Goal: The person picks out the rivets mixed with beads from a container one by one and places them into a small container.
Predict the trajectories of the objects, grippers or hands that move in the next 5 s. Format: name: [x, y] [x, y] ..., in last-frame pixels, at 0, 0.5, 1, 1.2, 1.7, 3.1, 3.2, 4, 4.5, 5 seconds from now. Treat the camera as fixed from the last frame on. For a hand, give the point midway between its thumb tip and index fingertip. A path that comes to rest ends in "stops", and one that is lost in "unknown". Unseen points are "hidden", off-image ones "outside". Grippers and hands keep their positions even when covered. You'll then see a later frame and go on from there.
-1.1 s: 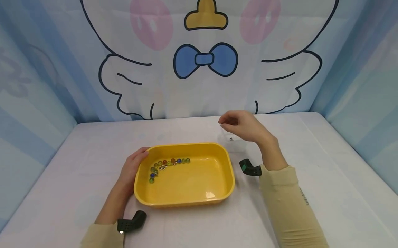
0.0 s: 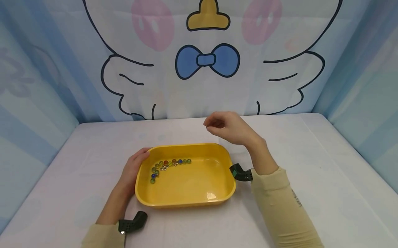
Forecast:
right hand: [208, 129] [201, 131] [195, 132] [191, 136] [182, 143] [179, 149] [178, 151] [174, 159] [175, 164] [177, 165]

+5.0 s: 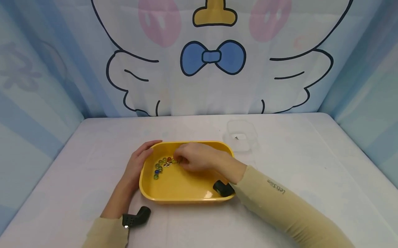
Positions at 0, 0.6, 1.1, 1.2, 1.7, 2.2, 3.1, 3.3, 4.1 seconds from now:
small silver rivet: hidden hidden hidden hidden hidden hidden [180, 160] [180, 158] [185, 150]
right hand: [180, 162] [179, 166] [180, 168] [181, 168] [183, 169] [182, 168] [181, 159] [182, 157] [186, 150]

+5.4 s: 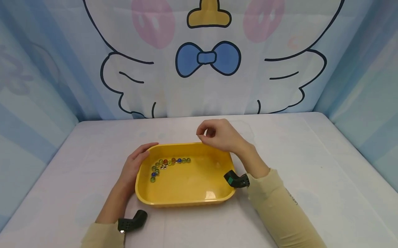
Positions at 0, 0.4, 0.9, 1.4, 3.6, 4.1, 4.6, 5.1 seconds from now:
small silver rivet: [198, 135] [206, 131] [215, 127] [222, 126] [234, 138] stops
right hand: [200, 137] [209, 133] [218, 129] [225, 128] [239, 125] [233, 122] [222, 123] [211, 130]

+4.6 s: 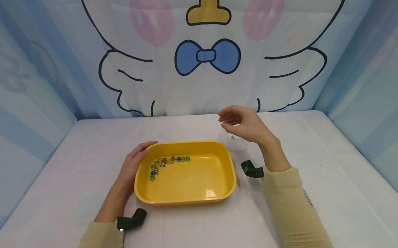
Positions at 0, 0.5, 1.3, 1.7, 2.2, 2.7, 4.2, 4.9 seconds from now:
right hand: [222, 121] [210, 129] [199, 137] [195, 139] [190, 139] [183, 144] [171, 161] [175, 161]

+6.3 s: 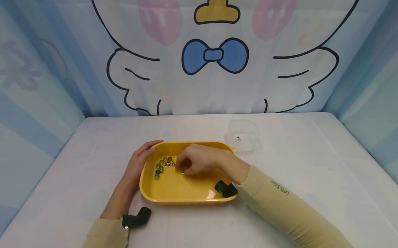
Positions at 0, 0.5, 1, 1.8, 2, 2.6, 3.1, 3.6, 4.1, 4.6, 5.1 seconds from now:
small silver rivet: [183, 173] [183, 174] [183, 176] [182, 175] [182, 173] [183, 169] [185, 163] [185, 160] [186, 156] [187, 151] [190, 144]
right hand: [183, 172] [183, 173] [183, 175] [184, 175] [184, 173] [185, 168] [185, 164] [185, 161] [187, 158] [187, 152] [191, 145]

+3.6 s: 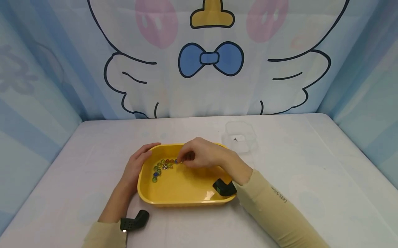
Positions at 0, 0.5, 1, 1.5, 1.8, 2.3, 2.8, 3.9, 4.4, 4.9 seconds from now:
small silver rivet: [182, 162] [183, 158] [184, 153] [187, 146] [193, 141] [212, 130] [224, 127] [236, 127] [235, 141] [235, 141]
right hand: [183, 163] [184, 160] [184, 153] [188, 147] [195, 142] [213, 131] [225, 127] [238, 128] [237, 125] [230, 125]

